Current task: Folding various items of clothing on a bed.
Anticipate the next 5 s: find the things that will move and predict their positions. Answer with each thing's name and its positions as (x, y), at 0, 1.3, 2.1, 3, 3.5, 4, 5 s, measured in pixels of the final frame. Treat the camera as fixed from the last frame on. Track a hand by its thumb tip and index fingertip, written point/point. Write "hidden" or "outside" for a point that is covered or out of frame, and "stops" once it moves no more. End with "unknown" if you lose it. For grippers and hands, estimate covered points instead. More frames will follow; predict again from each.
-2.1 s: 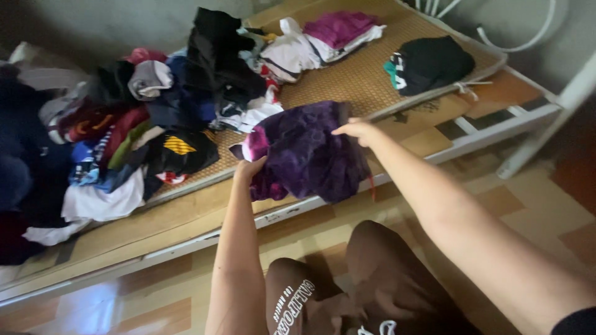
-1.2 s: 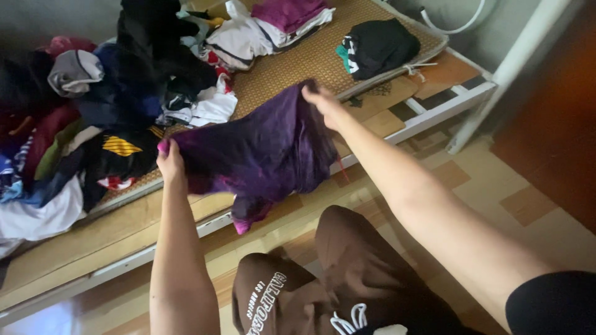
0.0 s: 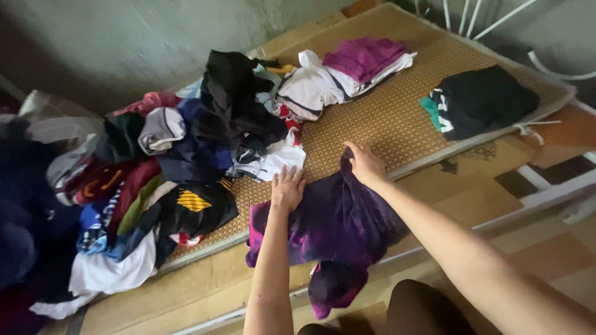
purple patterned shorts: (331, 221) (382, 201) (355, 228) (355, 201) (370, 216) (368, 209) (353, 215)
left hand: (303, 182)/(301, 170) (277, 200)/(278, 193) (275, 230)/(256, 211) (211, 181)/(225, 179) (269, 195)/(259, 196) (300, 177)/(290, 173) (286, 173)/(278, 162)
right hand: (350, 160)/(346, 142) (426, 136)/(408, 135) (387, 187)/(398, 171) (427, 123)/(420, 118) (390, 145)/(396, 133) (383, 152)/(381, 145) (356, 144)/(358, 127)

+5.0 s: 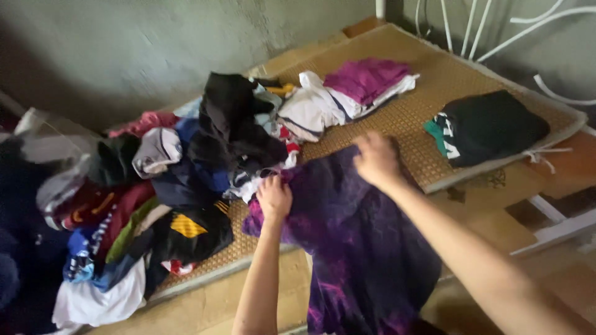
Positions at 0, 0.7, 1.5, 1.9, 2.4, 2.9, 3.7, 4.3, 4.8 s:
purple patterned shorts: (354, 233) (353, 228) (346, 218) (352, 221) (343, 240) (339, 244) (345, 236) (329, 205) (323, 199)
left hand: (284, 186)/(276, 174) (283, 190)/(266, 177) (295, 232)/(275, 231) (326, 257)/(317, 258) (316, 245)/(309, 238) (403, 324)/(379, 295) (330, 259)/(336, 230) (257, 200)/(258, 204) (280, 176)/(276, 165)
right hand: (358, 157)/(360, 140) (360, 168)/(359, 151) (406, 195)/(413, 170) (428, 207)/(436, 192) (429, 221)/(436, 208) (405, 288)/(399, 284) (420, 254)/(406, 224) (409, 174)/(409, 164) (369, 159)/(372, 148)

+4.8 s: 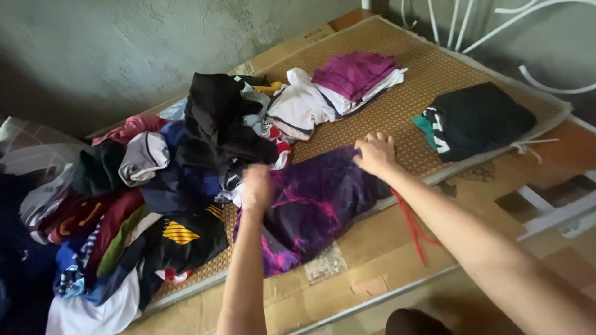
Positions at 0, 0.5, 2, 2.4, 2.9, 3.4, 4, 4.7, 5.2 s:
purple patterned shorts: (312, 203) (320, 204) (322, 219) (320, 227) (319, 224) (314, 218) (318, 218) (319, 221) (324, 216)
left hand: (268, 182)/(264, 171) (299, 192)/(290, 178) (271, 250)/(254, 236) (264, 235)/(256, 224) (259, 207)/(253, 204) (244, 197)/(242, 186) (279, 216)/(272, 204) (232, 203)/(228, 202) (239, 215)/(235, 222)
right hand: (356, 161)/(358, 149) (356, 170)/(354, 147) (396, 202)/(390, 188) (378, 192)/(382, 175) (366, 180)/(374, 164) (372, 166)/(381, 161) (340, 200)/(342, 179) (320, 217)/(324, 189) (322, 214)/(324, 192)

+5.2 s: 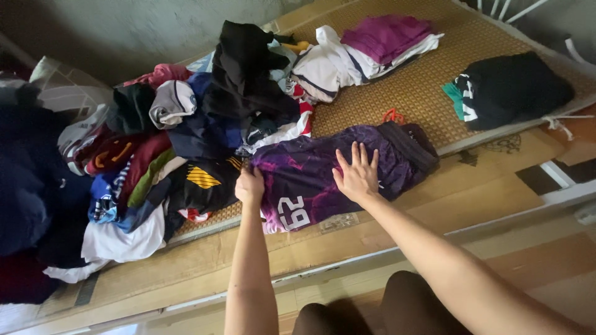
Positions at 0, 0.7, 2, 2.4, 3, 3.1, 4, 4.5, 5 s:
purple patterned shorts: (335, 174) (345, 180) (298, 192) (297, 189) (289, 188) (292, 188) (294, 194) (326, 212) (324, 177)
left hand: (253, 168)/(249, 175) (303, 174)/(291, 150) (283, 180)/(267, 170) (297, 185)/(286, 165) (297, 193)/(281, 174) (306, 202)/(289, 180) (268, 201)/(266, 186) (257, 163)/(269, 164) (272, 179)/(278, 181)
right hand: (334, 170)/(338, 149) (385, 172)/(384, 147) (320, 190)/(317, 163) (307, 184)/(304, 165) (321, 187)/(331, 162) (323, 193)/(329, 167) (314, 206)/(323, 170) (353, 181)/(342, 177) (359, 177)/(367, 161)

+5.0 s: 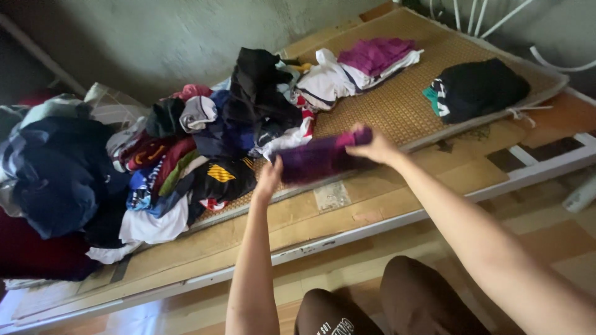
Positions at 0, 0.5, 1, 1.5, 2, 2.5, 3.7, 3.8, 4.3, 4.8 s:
purple patterned shorts: (321, 156) (323, 151) (326, 156) (326, 152) (329, 170) (333, 169) (389, 110) (387, 110) (397, 103) (401, 101)
folded black and teal clothes stack: (479, 89) (479, 89) (479, 89) (479, 89) (479, 89) (479, 89) (469, 90) (463, 90) (471, 84) (473, 85)
left hand: (280, 160)/(285, 164) (284, 160)/(285, 163) (279, 154)/(279, 163) (272, 138)/(272, 142) (298, 161)/(282, 174) (303, 164)/(301, 180) (394, 128)/(369, 102) (402, 134)/(378, 105) (417, 128)/(396, 100) (422, 126)/(398, 103)
right hand: (347, 152)/(353, 139) (343, 134)/(347, 128) (346, 131)/(350, 128) (339, 102)/(338, 99) (356, 154)/(366, 151) (362, 151)/(369, 148) (420, 108)/(427, 88) (421, 111)/(434, 86) (458, 109)/(448, 94) (460, 111)/(449, 95)

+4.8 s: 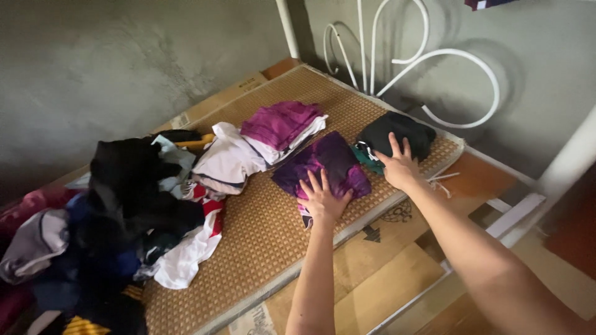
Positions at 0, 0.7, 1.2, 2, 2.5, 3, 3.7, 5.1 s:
purple patterned shorts: (322, 171) (319, 169) (323, 159) stops
folded black and teal clothes stack: (395, 140) (404, 131) stops
left hand: (353, 194)/(321, 168) (336, 212)/(320, 185) (263, 238)/(257, 223) outside outside (127, 298)/(107, 261) (113, 278)/(117, 274) (195, 319)/(196, 296)
right hand: (389, 169)/(374, 152) (352, 193)/(343, 175) (287, 219)/(272, 192) outside outside (151, 252)/(148, 234) (258, 233)/(244, 204) (221, 316)/(194, 263)

